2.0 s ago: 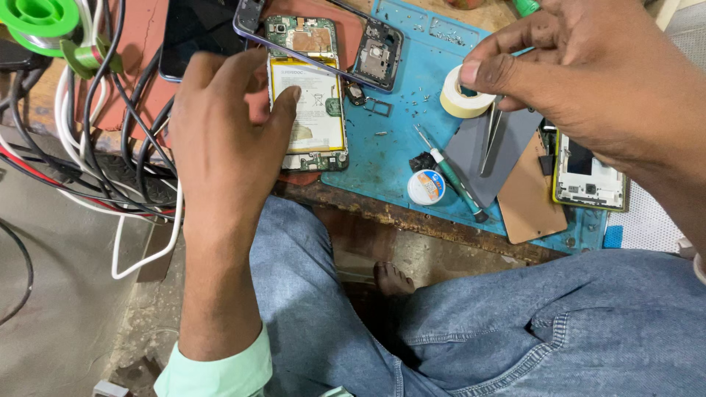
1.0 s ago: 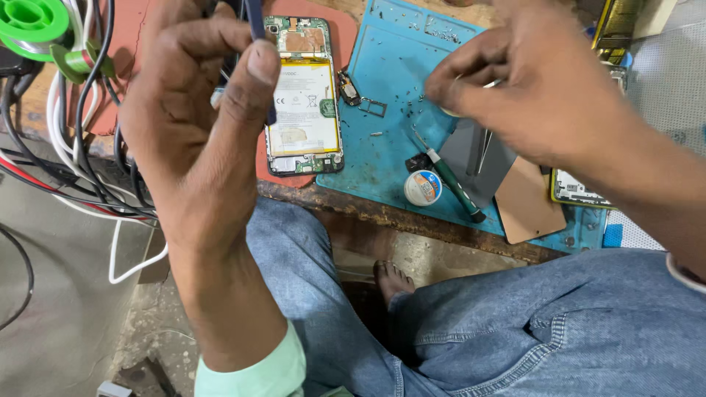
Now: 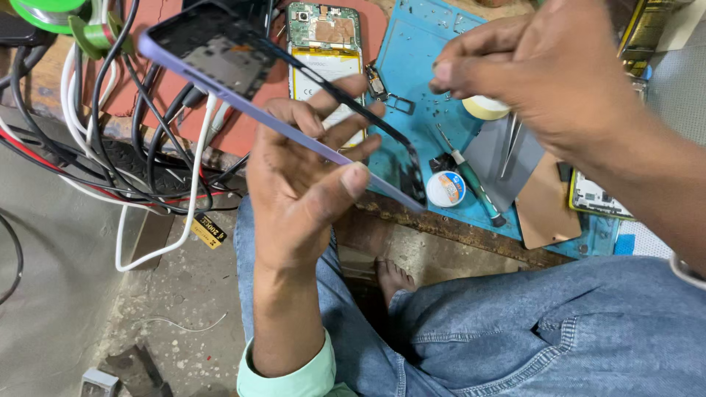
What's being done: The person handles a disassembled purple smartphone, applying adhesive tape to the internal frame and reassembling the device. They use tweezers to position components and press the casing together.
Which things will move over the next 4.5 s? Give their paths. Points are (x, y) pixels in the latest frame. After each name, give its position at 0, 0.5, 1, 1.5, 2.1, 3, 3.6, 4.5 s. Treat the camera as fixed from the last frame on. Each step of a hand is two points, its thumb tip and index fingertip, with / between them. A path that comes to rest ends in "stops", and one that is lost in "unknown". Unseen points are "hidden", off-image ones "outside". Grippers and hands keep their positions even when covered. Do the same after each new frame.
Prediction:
purple phone frame: (292, 105) (375, 113) (372, 114) (456, 129) (445, 132) (464, 139) (474, 145) (392, 189)
small yellow side button: hidden (518, 45) (492, 75) hidden hidden hidden hidden (432, 156)
left hand: (356, 171)/(320, 119) (390, 188)/(366, 57) (406, 203)/(387, 65) (480, 236)/(422, 82) (465, 236)/(430, 88) (482, 242)/(447, 84) (473, 249)/(456, 92) (432, 165)/(432, 143)
right hand: (443, 70)/outside (545, 51)/outside (515, 67)/(495, 57) (473, 96)/(478, 92) (474, 99)/(481, 97) (479, 109)/outside (487, 112)/outside (459, 138)/outside

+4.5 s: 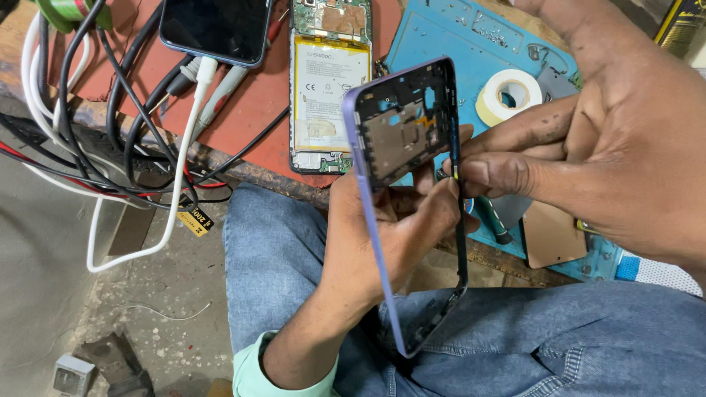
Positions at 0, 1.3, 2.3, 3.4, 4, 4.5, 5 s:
purple phone frame: (408, 204) (450, 204) (464, 193) (452, 202) (443, 204) (439, 202) (433, 204)
left hand: (455, 183)/(457, 158) (464, 209)/(464, 155) (471, 190)/(459, 128) (450, 183)/(442, 153) (456, 192)/(441, 163) (454, 194)/(439, 162) (452, 195)/(442, 167)
right hand: (488, 155)/outside (474, 162)/(507, 1) (481, 158)/(511, 10) (476, 165)/(514, 17) (475, 168)/(509, 22) (478, 165)/(508, 21) (474, 171)/(511, 20)

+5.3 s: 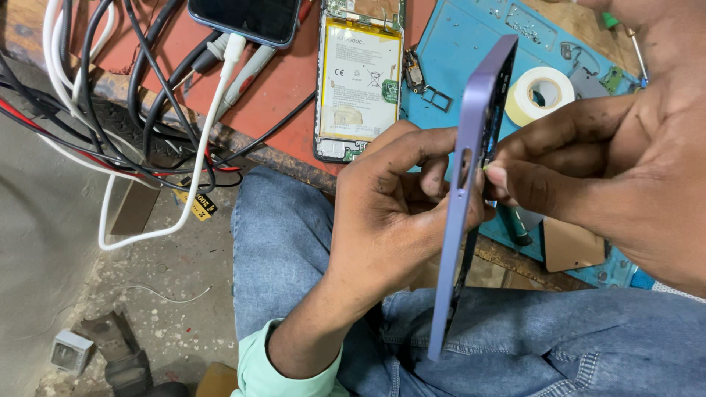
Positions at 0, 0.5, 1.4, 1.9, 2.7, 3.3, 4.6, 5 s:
purple phone frame: (468, 196) (461, 195) (383, 188) (369, 186) (365, 186) (374, 186) (378, 186) (358, 156)
piece of white tape: hidden hidden (508, 202) (538, 167) (534, 177) (464, 203) (464, 212) (431, 136)
left hand: (486, 193)/(480, 156) (483, 184)/(479, 163) (429, 213)/(468, 198) (424, 216)/(456, 187) (429, 211)/(458, 187) (423, 209)/(460, 187) (441, 210)/(479, 177) (430, 156)/(427, 123)
right hand: (515, 161)/outside (518, 175)/(530, 136) (549, 223)/(535, 191) (562, 207)/(555, 136) (567, 187)/(573, 141) (500, 211)/(496, 56) (484, 210)/(473, 96) (488, 161)/(467, 143)

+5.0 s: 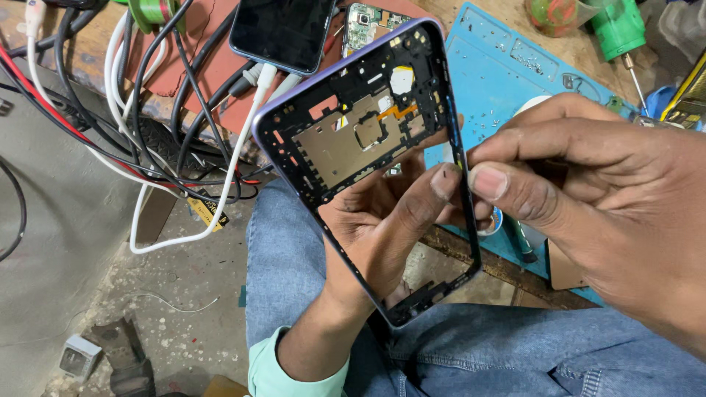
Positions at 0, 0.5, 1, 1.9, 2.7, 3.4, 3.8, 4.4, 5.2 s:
purple phone frame: (375, 171) (442, 179) (514, 170) (561, 172) (328, 142) (628, 17) (595, 27) (579, 90) (562, 105)
opened phone with exposed battery: (375, 28) (375, 28) (375, 28) (375, 28) (375, 28) (375, 28) (397, 86) (345, 94) (341, 97)
left hand: (441, 173)/(438, 143) (463, 185)/(446, 159) (479, 214)/(449, 129) (492, 199)/(487, 179) (425, 164)/(432, 139) (413, 119)/(323, 44) (406, 99)/(348, 51) (302, 94)/(324, 28) (257, 79)/(340, 24)
right hand: (493, 178)/(474, 162) (495, 179)/(489, 166) (518, 139)/(503, 141) (521, 144)/(512, 171) (469, 194)/(445, 211) outside/(653, 28) (672, 33)/(615, 36) (653, 88)/(649, 77) (434, 93)/(443, 56)

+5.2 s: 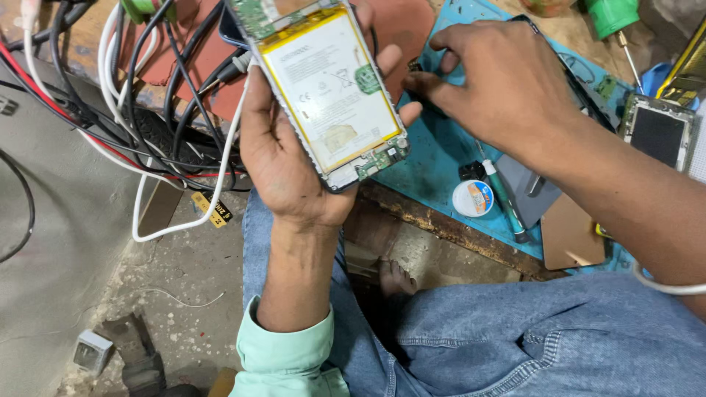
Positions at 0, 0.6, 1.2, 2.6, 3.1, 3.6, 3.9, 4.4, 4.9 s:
opened phone with exposed battery: (323, 79) (255, 66) (305, 50) (375, 75) (368, 81) (364, 81) (363, 82) (343, 78) (405, 84)
small black speaker module: (415, 73) (415, 67) (502, 68) (417, 183) (407, 191) (400, 191) (398, 192) (389, 187) (421, 210)
left hand: (247, 71)/(324, 16) (161, 92)/(244, 34) (214, 86)/(287, 24) (308, 108)/(383, 49) (305, 114)/(383, 52) (307, 117)/(387, 60) (307, 118)/(389, 62) (284, 114)/(372, 54) (340, 106)/(445, 75)
right hand: (419, 79)/(427, 44) (434, 79)/(439, 54) (512, 78)/(504, 55) (439, 214)/(424, 171) (431, 222)/(415, 176) (442, 236)/(407, 200) (439, 244)/(404, 206) (424, 262)/(394, 225) (557, 66)/(546, 26)

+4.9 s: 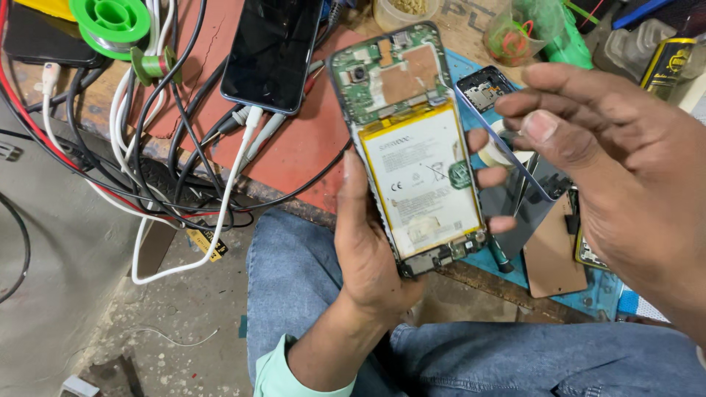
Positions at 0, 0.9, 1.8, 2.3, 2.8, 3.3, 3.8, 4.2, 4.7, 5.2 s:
purple phone frame: (515, 135) (515, 135) (515, 135) (515, 135) (515, 135) (529, 125) (516, 115) (474, 94) (448, 103) (392, 134)
opened phone with exposed battery: (409, 152) (541, 209) (530, 202) (530, 205) (418, 148) (357, 136) (368, 142) (365, 139) (357, 143) (366, 149)
small black speaker module: (426, 261) (476, 309) (473, 303) (473, 305) (416, 256) (383, 237) (388, 238) (393, 230) (395, 228) (419, 231)
left hand: (340, 156)/(439, 125) (477, 184)/(569, 205) (465, 174)/(564, 193) (463, 180)/(556, 193) (353, 140)/(451, 125) (294, 143)/(375, 94) (308, 142)/(391, 103) (307, 145)/(380, 102) (304, 151)/(371, 100) (320, 166)/(382, 110)
right hand: (543, 120)/(529, 82) (554, 144)/(565, 96) (611, 99)/(570, 75) (563, 138)/(567, 90) (574, 85)/(591, 62) (528, 179)/(598, 108) (526, 178)/(580, 105) (469, 198)/(522, 102) (512, 144)/(488, 106) (456, 230)/(478, 105)

